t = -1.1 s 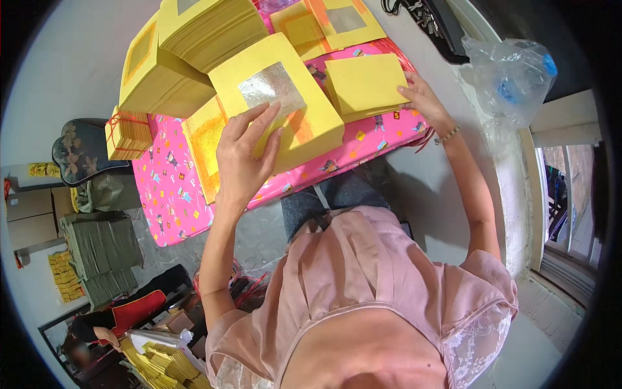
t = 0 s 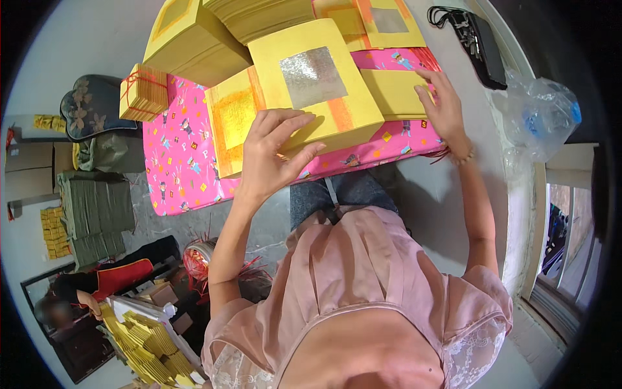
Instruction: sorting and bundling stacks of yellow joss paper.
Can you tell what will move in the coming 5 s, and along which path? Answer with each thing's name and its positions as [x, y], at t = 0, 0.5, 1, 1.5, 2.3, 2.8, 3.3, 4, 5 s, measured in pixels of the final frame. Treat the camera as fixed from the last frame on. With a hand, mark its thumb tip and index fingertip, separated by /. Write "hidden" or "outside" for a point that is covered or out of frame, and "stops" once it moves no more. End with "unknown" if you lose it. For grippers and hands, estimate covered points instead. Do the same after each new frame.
yellow joss paper sheets with silver foil: [313, 78] [310, 78] [308, 79] [309, 79] [298, 67] [299, 53] stops
left hand: [316, 145]/[311, 118] [315, 134]/[312, 124] [314, 128]/[311, 123] [313, 126]/[311, 124] [306, 114]/[301, 92] [335, 111]/[318, 63] [334, 108]/[316, 57] stops
right hand: [420, 90]/[423, 71] [366, 126]/[361, 111] [361, 119]/[361, 109] [361, 118]/[362, 111] [349, 98]/[343, 88] [312, 25]/[315, 23] [298, 32]/[297, 24] [292, 36]/[290, 30] [324, 70]/[330, 65]

